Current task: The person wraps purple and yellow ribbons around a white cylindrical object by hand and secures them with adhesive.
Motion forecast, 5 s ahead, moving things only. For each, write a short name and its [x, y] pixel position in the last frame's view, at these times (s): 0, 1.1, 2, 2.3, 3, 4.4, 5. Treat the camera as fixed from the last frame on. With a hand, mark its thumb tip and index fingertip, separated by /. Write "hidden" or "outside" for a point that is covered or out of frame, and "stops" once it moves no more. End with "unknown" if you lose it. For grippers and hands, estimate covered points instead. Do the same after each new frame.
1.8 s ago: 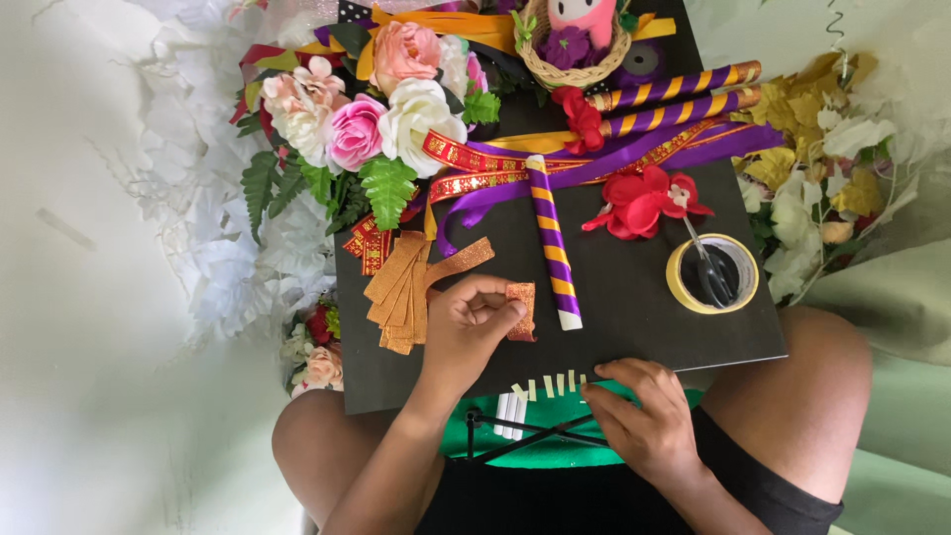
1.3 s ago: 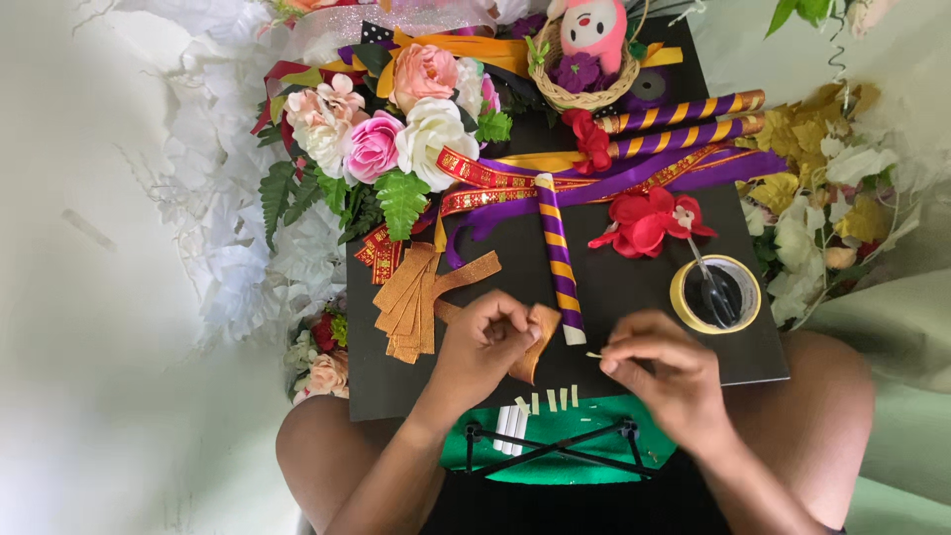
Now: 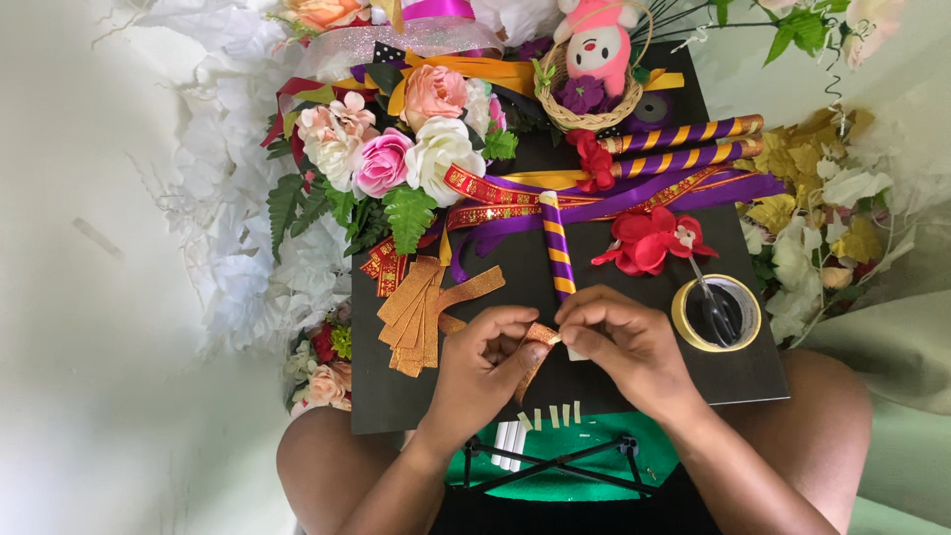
purple and yellow striped tube: [560, 267] [560, 267] [560, 267] [560, 267] [617, 293] [577, 297] [578, 304]
short gold ribbon strip: [535, 354] [539, 338] [528, 338] [534, 327] [715, 275] [587, 235] [584, 255]
small piece of tape: [554, 339] [543, 332] [525, 315] [531, 317] [712, 234] [578, 229] hidden
left hand: [543, 349]/[537, 316] [544, 341]/[535, 307] [524, 326]/[504, 282] [534, 334]/[516, 289] [610, 297]/[632, 290] [581, 252]/[593, 230] [564, 245]/[577, 252]
right hand: [566, 334]/[562, 336] [553, 325]/[548, 332] [574, 317]/[543, 301] [527, 355]/[536, 304] [727, 280]/[724, 263] [600, 233]/[597, 211] [600, 255]/[591, 229]

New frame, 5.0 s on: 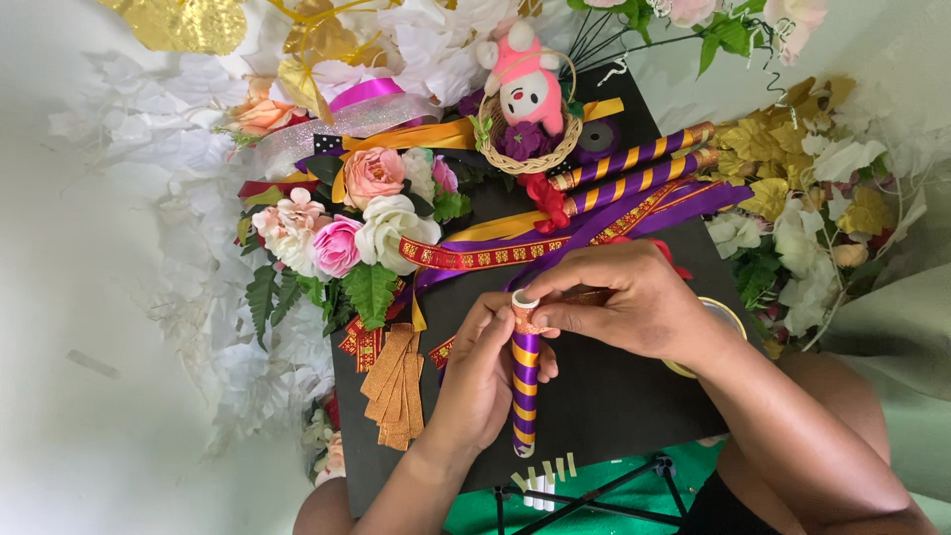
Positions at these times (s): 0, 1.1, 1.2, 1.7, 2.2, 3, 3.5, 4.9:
purple and yellow striped tube: [525, 376] [532, 393] [536, 393] [539, 398] [539, 378] [541, 393] [547, 395] [538, 392]
short gold ribbon strip: [528, 320] [536, 345] [542, 345] [538, 342] [541, 329] [547, 326] [550, 325] [538, 322]
left hand: [510, 310]/[528, 311] [500, 320]/[549, 331] [522, 342]/[539, 329] [527, 364]/[543, 329] [565, 372]/[537, 311] [543, 364]/[543, 314] [538, 362]/[559, 316] [541, 350]/[534, 291]
right hand: [537, 323]/[523, 298] [554, 346]/[539, 327] [561, 345]/[545, 326] [553, 341]/[540, 321] [553, 338]/[542, 307] [571, 317]/[566, 285] [567, 318]/[560, 298] [553, 315]/[552, 292]

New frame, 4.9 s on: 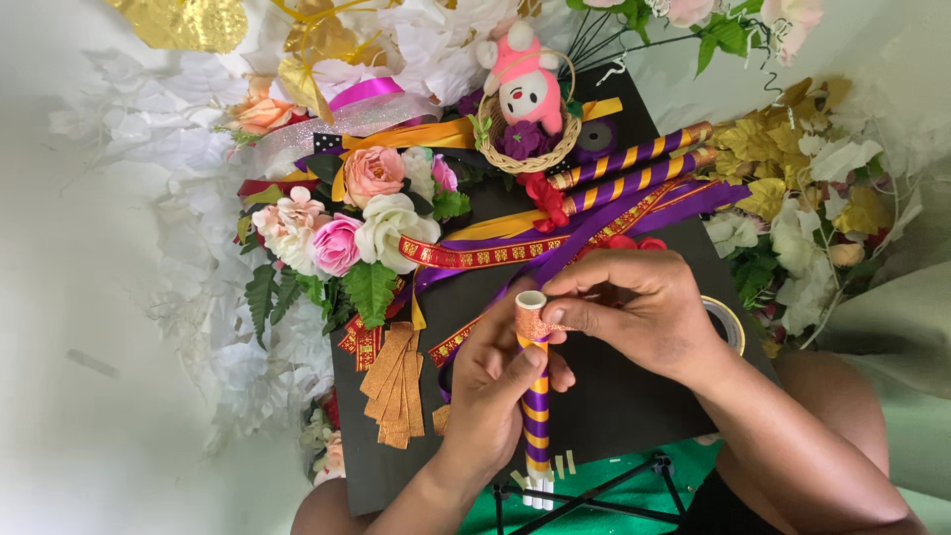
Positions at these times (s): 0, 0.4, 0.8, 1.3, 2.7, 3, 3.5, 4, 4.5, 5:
left hand: [539, 349]/[531, 291] [520, 345]/[542, 316] [527, 356]/[540, 318] [528, 356]/[539, 334] [513, 339]/[548, 339] [508, 331]/[548, 312] [538, 347]/[558, 332] [534, 345]/[560, 328] [531, 344]/[559, 333] [530, 340]/[555, 334]
right hand: [550, 314]/[549, 292] [556, 318]/[553, 286] [556, 324]/[554, 295] [555, 332]/[548, 314] [551, 326]/[547, 311] [545, 322]/[534, 288] [544, 322]/[532, 306] [542, 325]/[528, 310] [542, 326]/[527, 308] [538, 331]/[524, 316]

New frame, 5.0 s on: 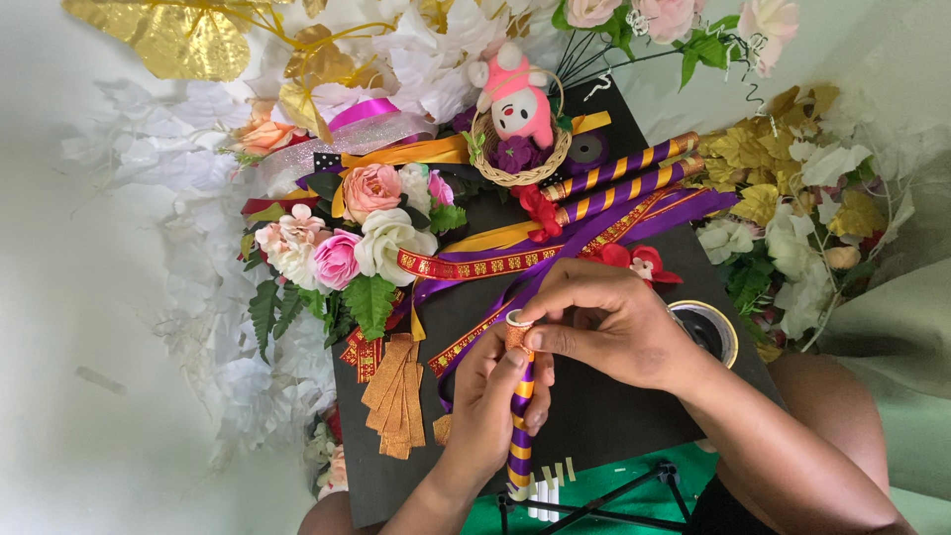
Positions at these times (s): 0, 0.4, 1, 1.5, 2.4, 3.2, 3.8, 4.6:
purple and yellow striped tube: [522, 403] [513, 400] [494, 379] [494, 388] [496, 406] [516, 372] [517, 373] [527, 373]
short gold ribbon strip: [517, 339] [513, 325] [490, 306] [489, 312] [497, 330] [533, 341] [537, 345] [541, 352]
small piece of tape: [569, 468] [569, 468] [569, 468] [563, 466] [555, 351] [542, 349] hidden hidden
left hand: [524, 346]/[548, 340] [521, 331]/[539, 337] [497, 317]/[512, 325] [497, 323]/[515, 325] [508, 344]/[526, 341] [541, 352]/[552, 346] [546, 361]/[558, 346] [542, 364]/[573, 366]
right hand: [531, 337]/[517, 323] [548, 317]/[525, 261] [579, 494]/[577, 473] [575, 477]/[578, 473] [581, 371]/[580, 357] [559, 359]/[556, 297] [554, 350]/[565, 293] [556, 364]/[549, 339]

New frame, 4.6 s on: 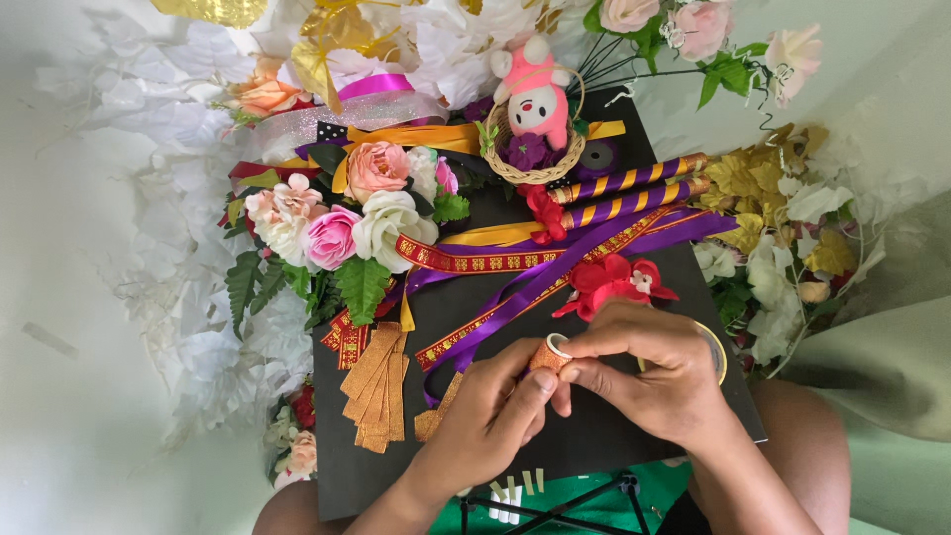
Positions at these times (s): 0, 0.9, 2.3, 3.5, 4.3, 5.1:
purple and yellow striped tube: [532, 379] [510, 429] [505, 372] [542, 328] stops
short gold ribbon strip: [548, 358] [550, 351] [461, 291] [507, 270] [506, 263] [506, 263]
short gold ribbon strip: [431, 419] [431, 419] [431, 419] [466, 382] [446, 362] [471, 381]
left hand: [552, 371]/[579, 376] [545, 354]/[569, 370] [459, 314]/[474, 297] [458, 410]/[450, 399] [471, 378]/[469, 366] [477, 358]/[497, 362]
right hand: [562, 372]/[558, 345] [558, 357]/[560, 342] [525, 410]/[533, 398] [562, 374]/[572, 356] [550, 495]/[542, 465] [549, 466]/[547, 458]

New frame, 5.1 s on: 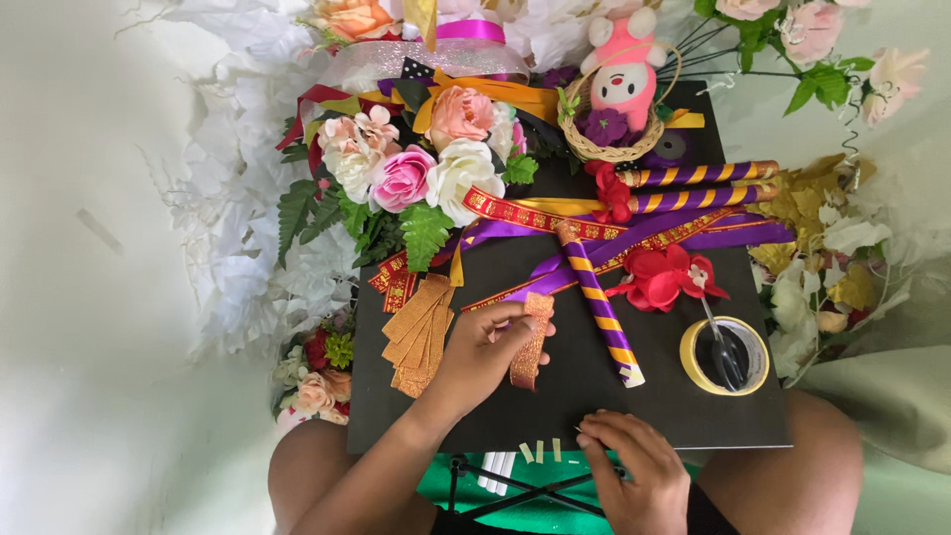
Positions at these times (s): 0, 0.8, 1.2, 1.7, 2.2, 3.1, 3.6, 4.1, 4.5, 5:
short gold ribbon strip: [530, 339] [431, 318] stops
short gold ribbon strip: hidden hidden hidden [393, 303] [392, 275] [546, 318] [557, 331] [542, 333] [551, 335] [558, 344]
small piece of tape: [580, 431] [577, 425] [577, 426] [578, 430] [583, 431] [613, 279] [582, 310] [571, 327] [562, 338] [562, 340]
left hand: [537, 318]/[552, 326] [390, 285]/[388, 275] [402, 314]/[389, 310] [390, 314]/[385, 314] [373, 282]/[378, 274] [534, 330]/[543, 310] [555, 335]/[552, 325] [542, 343]/[540, 322] [550, 336]/[553, 319] [555, 342]/[561, 329]
right hand: [583, 435]/[582, 428] [582, 432]/[584, 425] [581, 432]/[585, 425] [580, 437]/[587, 432] [586, 442]/[592, 438] [621, 297]/[620, 283] [594, 318]/[585, 303] [585, 333]/[570, 288] [576, 336]/[582, 291] [573, 335]/[579, 293]

